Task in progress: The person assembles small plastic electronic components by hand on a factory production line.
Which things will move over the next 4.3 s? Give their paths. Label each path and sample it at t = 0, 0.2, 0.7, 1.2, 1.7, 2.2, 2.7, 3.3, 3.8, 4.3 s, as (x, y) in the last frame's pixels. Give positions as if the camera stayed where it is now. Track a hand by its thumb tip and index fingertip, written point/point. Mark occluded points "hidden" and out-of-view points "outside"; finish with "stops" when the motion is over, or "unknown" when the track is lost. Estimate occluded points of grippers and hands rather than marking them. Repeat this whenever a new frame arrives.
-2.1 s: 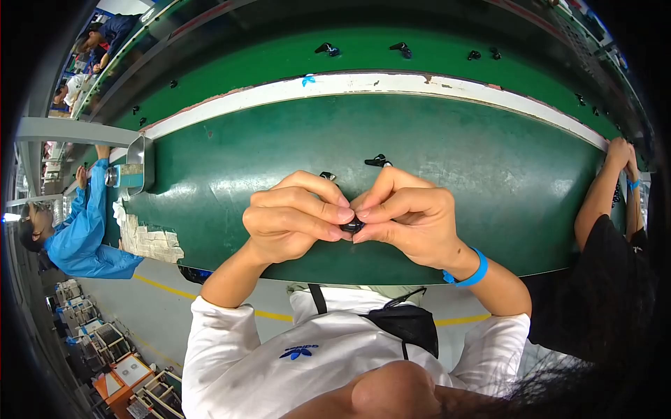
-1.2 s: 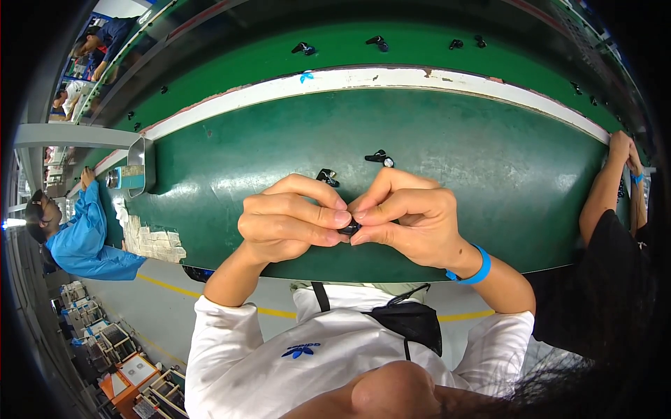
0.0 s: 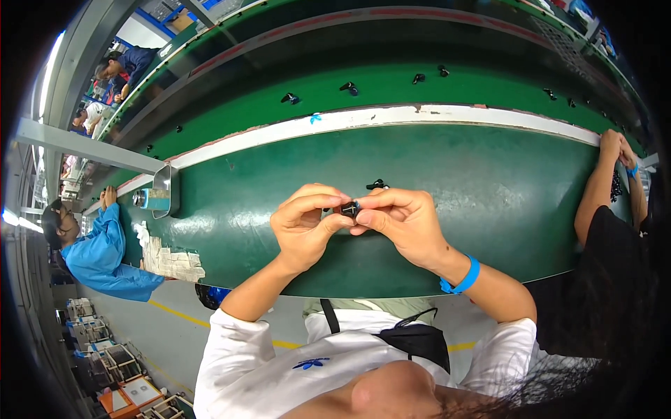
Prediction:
black earbud: (350, 209) (356, 201) (354, 202) (346, 203) (343, 200) (334, 178) (260, 101) stops
black earbud with blue cap: (349, 88) (349, 88) (349, 88) (349, 88) (349, 88) (349, 88) (349, 88) (293, 98) (324, 168) (324, 168)
black earbud with blue cap: (443, 71) (443, 71) (443, 71) (443, 71) (443, 71) (443, 71) (443, 71) (443, 71) (392, 96) (342, 125)
left hand: (349, 221)/(341, 204) (348, 221)/(342, 202) (349, 225)/(343, 220) (347, 233)/(340, 234) (349, 244)/(345, 243) (336, 184)/(335, 168) (244, 117)/(252, 106) (292, 99)/(296, 92) (325, 153)/(323, 142) (331, 156)/(332, 138)
right hand: (364, 217)/(354, 205) (364, 216)/(356, 204) (364, 226)/(356, 213) (362, 233)/(359, 225) (362, 241)/(361, 233) (372, 197)/(362, 184) (367, 196)/(357, 193) (379, 172)/(374, 168) (369, 80)/(366, 65) (360, 138)/(360, 131)

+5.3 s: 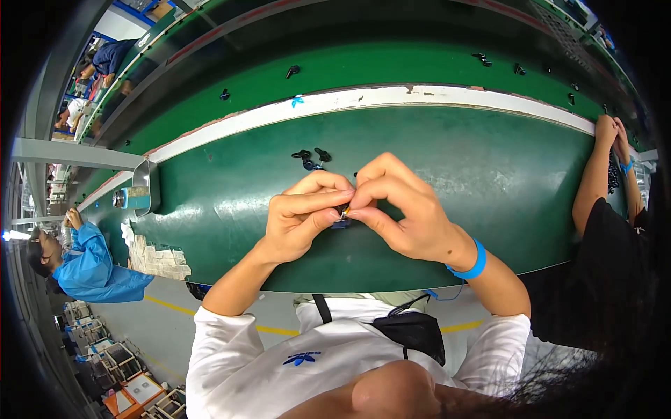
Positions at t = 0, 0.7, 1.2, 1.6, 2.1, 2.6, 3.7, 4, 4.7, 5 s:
black earbud with blue cap: (342, 215) (342, 209) (346, 199) (330, 197) (331, 205) (332, 209) (333, 217) (334, 218) (308, 108) (277, 80)
left hand: (337, 214)/(351, 195) (337, 212)/(353, 192) (339, 208)/(342, 185) (332, 211)/(322, 190) (341, 218)/(337, 200) (341, 225)/(332, 218) (336, 230)/(333, 230) (336, 232)/(333, 232) (307, 116)/(309, 97) (343, 57)/(354, 36)
right hand: (357, 216)/(358, 204) (359, 213)/(358, 203) (360, 194)/(362, 183) (357, 209)/(346, 187) (352, 216)/(350, 201) (351, 222)/(353, 208) (354, 232)/(353, 223) (354, 235)/(353, 224) (364, 171)/(355, 161) (361, 172)/(352, 167)

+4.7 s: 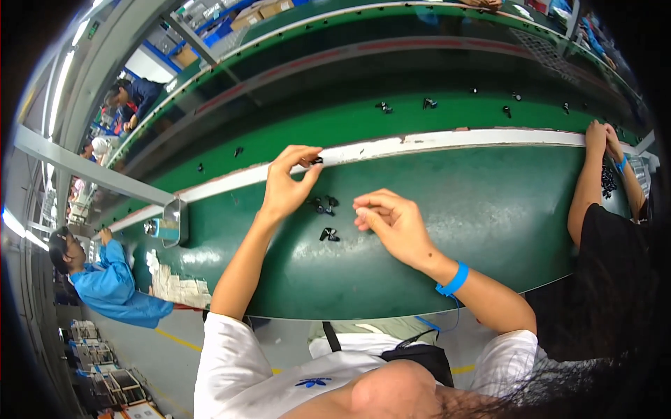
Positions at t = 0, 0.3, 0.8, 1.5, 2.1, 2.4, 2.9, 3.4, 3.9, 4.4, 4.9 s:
black earbud with blue cap: (316, 160) (291, 139) stops
black earbud with blue cap: (385, 107) (385, 107) (352, 149) (342, 222) (339, 232) (344, 237) (333, 221) (337, 227) (334, 231) stops
left hand: (318, 167)/(319, 152) (346, 115)/(353, 96) (342, 159)/(342, 143) (338, 236)/(338, 222) (338, 237)/(346, 228) (340, 243)/(347, 236) (337, 242)/(332, 225) (341, 247)/(337, 232) (339, 249)/(335, 239) (341, 250)/(335, 243) (344, 253)/(334, 248)
right hand: (364, 212)/(357, 204) (361, 211)/(355, 209) (373, 194)/(369, 186) (361, 234)/(353, 218) (358, 242)/(358, 232) (358, 241)/(360, 231) (359, 235)/(356, 221) (357, 238)/(354, 226) (352, 247)/(350, 236) (351, 250)/(350, 237) (351, 254)/(348, 241)

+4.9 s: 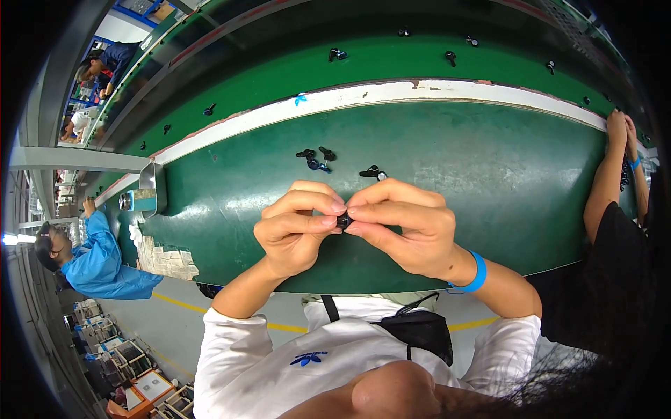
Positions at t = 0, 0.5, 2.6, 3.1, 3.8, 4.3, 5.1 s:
black earbud with blue cap: (344, 220) (345, 225) (344, 233) stops
left hand: (345, 226)/(333, 222) (343, 225)/(333, 224) (335, 230)/(331, 238) stops
right hand: (354, 228)/(352, 214) (353, 233)/(354, 219) (353, 238)/(354, 230) stops

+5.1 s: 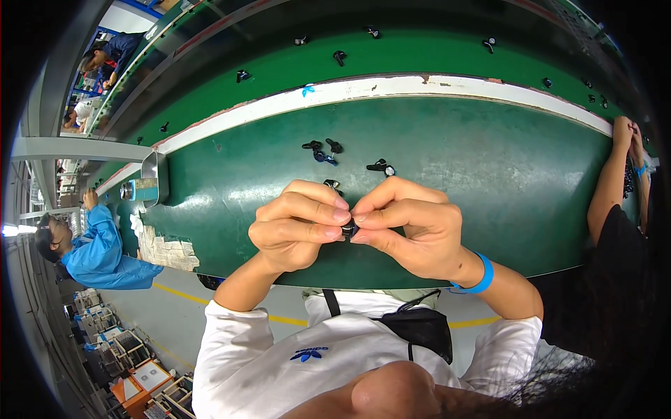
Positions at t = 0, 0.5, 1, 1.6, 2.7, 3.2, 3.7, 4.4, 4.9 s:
black earbud with blue cap: (349, 229) (350, 229) (351, 212) (351, 225) (349, 236) stops
left hand: (341, 224)/(336, 233) (345, 227)/(341, 235) (347, 219)/(338, 201) (345, 227)/(337, 227) (342, 234)/(331, 240) (343, 243)/(333, 246) unknown
right hand: (359, 235)/(361, 224) (357, 237)/(361, 227) (365, 222)/(360, 204) (359, 233)/(361, 219) (358, 241)/(358, 228) (359, 243)/(357, 230) (361, 241)/(362, 234) (361, 242)/(359, 229) (358, 241)/(358, 229)

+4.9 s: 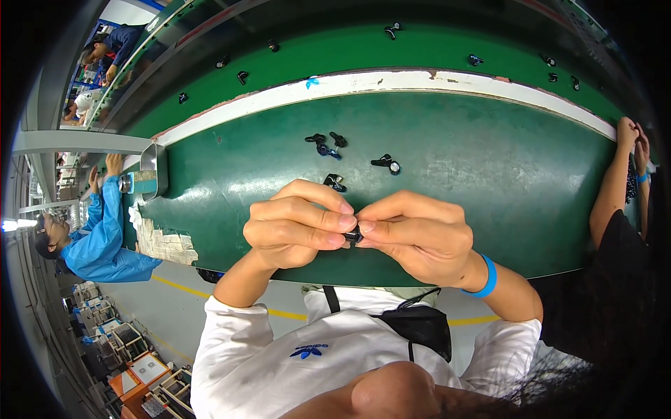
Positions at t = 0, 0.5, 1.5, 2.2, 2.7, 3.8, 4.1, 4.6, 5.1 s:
black earbud with blue cap: (352, 236) (356, 227) (369, 212) hidden hidden hidden hidden hidden hidden
black earbud with silver battery: (393, 29) (393, 29) (393, 29) (393, 29) (393, 29) (331, 40) (376, 138) (386, 144) (386, 144)
left hand: (343, 228)/(337, 240) (345, 225)/(345, 231) (354, 209)/(356, 214) (201, 64)/(194, 62) (235, 47)/(232, 44) (344, 42)/(331, 43) (380, 142)/(379, 118) (322, 132)/(321, 126) (220, 124)/(257, 146)
right hand: (363, 239)/(364, 227) (366, 230)/(369, 223) (378, 215)/(375, 209) (389, 172)/(378, 164) (385, 180)/(374, 172) (386, 155)/(373, 149) (398, 143)/(391, 131) (430, 90)/(429, 79) (471, 36)/(475, 25)

